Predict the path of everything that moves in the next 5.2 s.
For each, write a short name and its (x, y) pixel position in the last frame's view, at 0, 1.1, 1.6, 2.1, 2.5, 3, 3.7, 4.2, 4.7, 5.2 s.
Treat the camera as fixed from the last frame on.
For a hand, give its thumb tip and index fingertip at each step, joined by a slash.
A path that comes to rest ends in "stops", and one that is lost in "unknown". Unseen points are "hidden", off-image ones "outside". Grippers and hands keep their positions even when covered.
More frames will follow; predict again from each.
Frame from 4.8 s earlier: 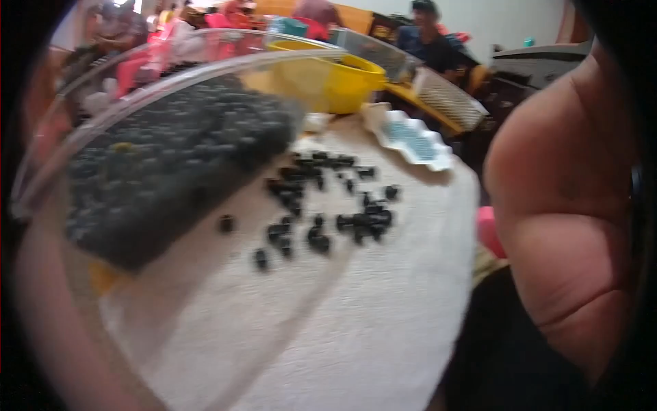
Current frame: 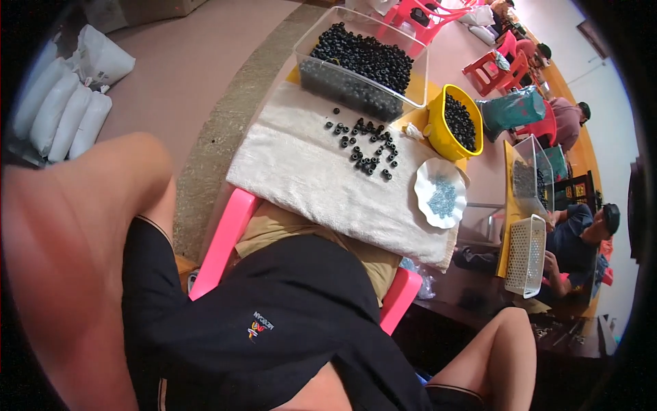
small black plastic bead: hidden hidden hidden hidden hidden (370, 173) (376, 182) (368, 190) (361, 197) (360, 199)
left hand: (227, 211)/(182, 116) (282, 231)/(284, 198) (134, 279)/(113, 265) (321, 249)/(335, 219) (331, 225)/(341, 216) (337, 224)/(343, 216) (348, 216)/(352, 200) (357, 189)/(362, 188) (356, 191)/(357, 190) (357, 193)/(358, 193)

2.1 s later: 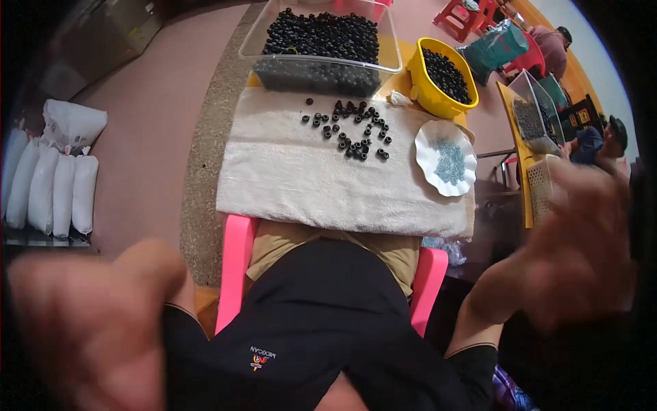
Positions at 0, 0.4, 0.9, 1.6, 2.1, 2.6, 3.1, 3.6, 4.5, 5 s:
small black plastic bead: hidden hidden (365, 159) (372, 168) (364, 179) (358, 188) (357, 192) (357, 193) hidden hidden
left hand: (282, 271)/(269, 244) (336, 224)/(344, 214) (343, 222)/(347, 212) (349, 212)/(350, 194) (351, 182)/(357, 178) (350, 184)/(353, 182) (352, 185)/(354, 184) (352, 186)/(356, 189) (355, 193)/(355, 192) (355, 194)/(355, 192)
right hand: (533, 206)/(540, 158) (372, 172)/(374, 161) (365, 166)/(369, 157) (372, 177)/(372, 167) (358, 188)/(356, 175) (356, 193)/(359, 185) (356, 196)/(359, 187) (354, 201)/(359, 187) (443, 161)/(444, 153) (441, 160)/(439, 154)

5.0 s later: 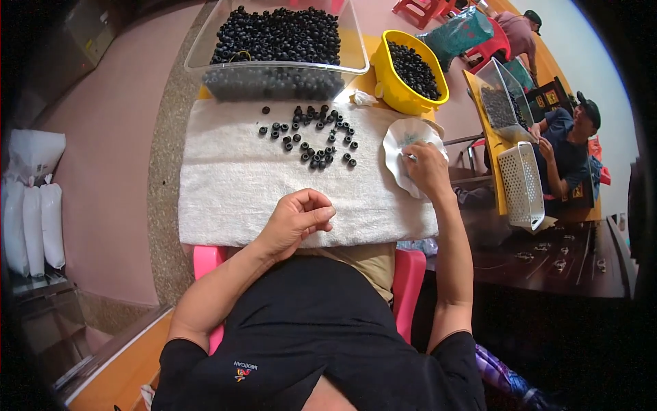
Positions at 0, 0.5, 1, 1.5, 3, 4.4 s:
right hand: (408, 159)/(406, 152) (405, 160)/(403, 161) (405, 161)/(405, 160) (409, 163)/(405, 157) (397, 168)/(393, 166) (336, 216)/(332, 212)

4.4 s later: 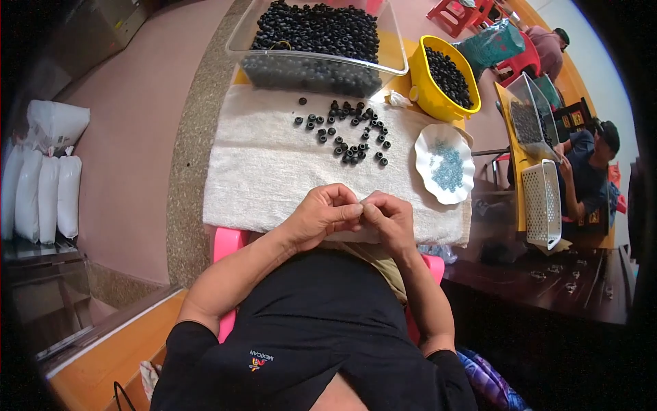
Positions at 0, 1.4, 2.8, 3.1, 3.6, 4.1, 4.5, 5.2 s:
right hand: (362, 211)/(359, 208) (380, 161)/(377, 154) (369, 208)/(366, 206) (365, 202)/(364, 192) (363, 210)/(369, 189) (360, 210)/(365, 190) (361, 215)/(361, 196) (360, 205)/(374, 181)

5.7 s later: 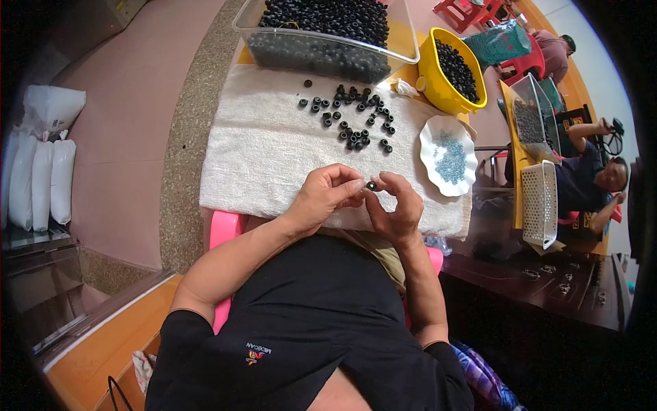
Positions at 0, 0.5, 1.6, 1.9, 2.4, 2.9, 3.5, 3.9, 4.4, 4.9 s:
small black plastic bead: (372, 186) (384, 176) hidden hidden hidden hidden hidden hidden hidden hidden
small black plastic bead: hidden hidden hidden hidden hidden (369, 178) (364, 192) (362, 188) (363, 188) (366, 192)
right hand: (366, 191)/(380, 177) (381, 182)/(388, 170) (387, 125)/(379, 114) (383, 125)/(374, 116) (381, 133)/(372, 122) (370, 187)/(374, 172) (359, 199)/(360, 178) (361, 196)/(358, 177) (360, 196)/(365, 181) (362, 198)/(367, 183)

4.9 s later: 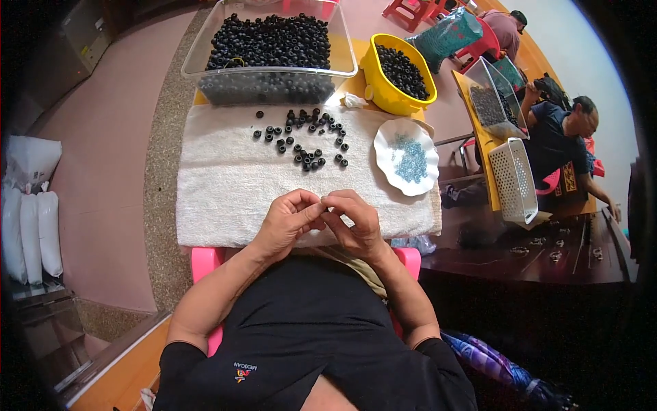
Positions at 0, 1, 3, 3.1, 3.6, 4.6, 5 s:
small black plastic bead: (326, 209) hidden (377, 187) (378, 187) hidden hidden hidden
tiny translucent blue ring: hidden hidden (380, 180) (381, 180) (376, 180) (369, 183) (367, 185)
right hand: (325, 215)/(324, 200) (395, 161)/(394, 156) (384, 184)/(381, 176) (383, 184)/(381, 177) (382, 187)/(383, 180) (372, 188)/(372, 183) (370, 189)/(372, 185)

